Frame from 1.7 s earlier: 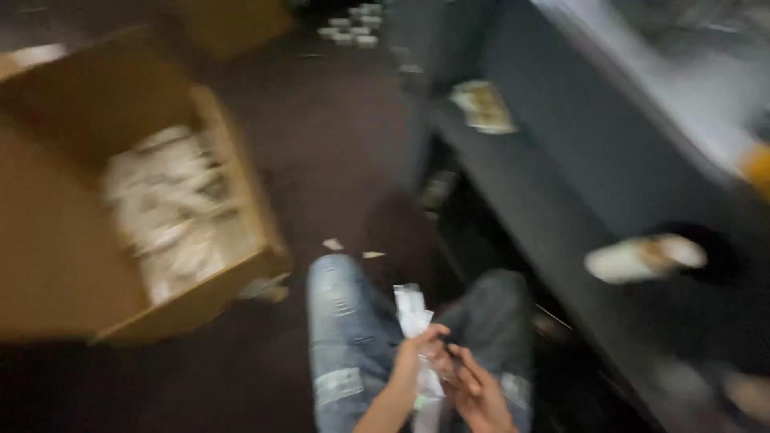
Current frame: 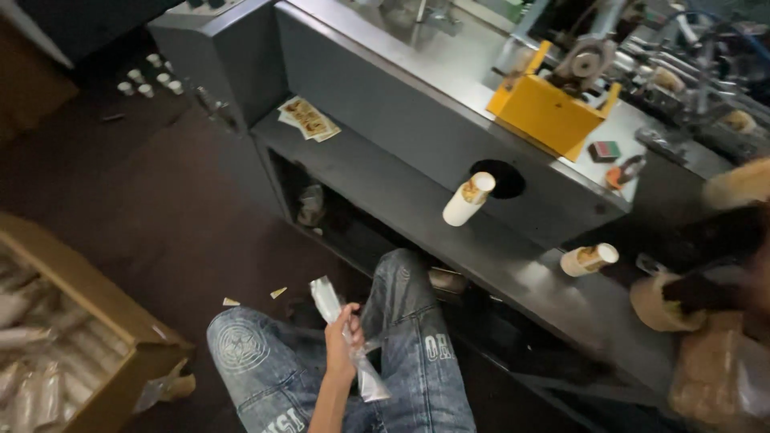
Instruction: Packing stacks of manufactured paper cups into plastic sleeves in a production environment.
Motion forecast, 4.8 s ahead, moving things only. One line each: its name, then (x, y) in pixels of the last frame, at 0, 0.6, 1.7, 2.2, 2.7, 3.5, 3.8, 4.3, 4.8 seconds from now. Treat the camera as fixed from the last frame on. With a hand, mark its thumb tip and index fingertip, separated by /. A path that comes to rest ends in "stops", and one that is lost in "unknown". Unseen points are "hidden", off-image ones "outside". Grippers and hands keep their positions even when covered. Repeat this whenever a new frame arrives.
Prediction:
bundle of clear plastic sleeves: (348, 337) (315, 343) (435, 365) (434, 362) (433, 360) (432, 361) (431, 358) (429, 357) (418, 336)
tall stack of paper cups: (736, 185) (383, 327) (515, 226) (508, 221) (503, 211) (495, 224) stops
short stack of paper cups: hidden hidden hidden hidden hidden (536, 246) (553, 253) (611, 258) (618, 259)
left hand: (346, 309)/(356, 308) (327, 322)/(331, 311) (451, 372)/(456, 378) (450, 365)/(455, 375) (448, 367)/(454, 375) (449, 368)/(453, 375) (447, 369)/(453, 376) (447, 366)/(452, 373) (407, 359)/(403, 320)
right hand: (760, 95)/(745, 73) (404, 335)/(423, 297) (497, 238)/(530, 216) (493, 226)/(522, 204) (495, 214)/(516, 196) (522, 255)/(554, 248) (535, 264)/(559, 251) (575, 264)/(604, 264) (421, 345)/(433, 318)

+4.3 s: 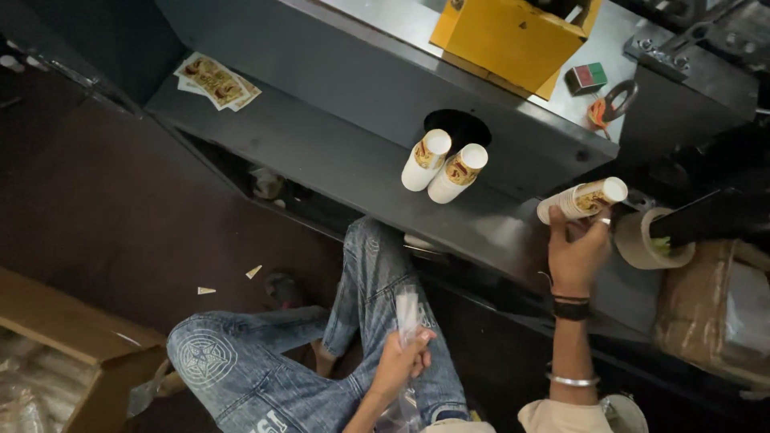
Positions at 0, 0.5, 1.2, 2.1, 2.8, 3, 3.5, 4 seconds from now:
bundle of clear plastic sleeves: (407, 327) (389, 315) (323, 345) (323, 345) (316, 352) (331, 354) (362, 363) (406, 242)
single clear plastic sleeve: hidden hidden (369, 310) (358, 353) (378, 350) (382, 349) (393, 395) (460, 244)
left hand: (425, 334)/(433, 338) (380, 340)/(369, 301) (347, 338)/(351, 327) (349, 339)/(357, 324) (341, 346)/(345, 341) (356, 355)/(361, 349) (381, 368)/(384, 372) (448, 231)/(451, 235)
right hand: (551, 207)/(585, 200) (392, 325)/(403, 292) (391, 293)/(391, 298) (363, 319)/(350, 316) (377, 309)/(365, 315) (402, 294)/(388, 307) (388, 372)/(391, 375) (488, 221)/(484, 218)

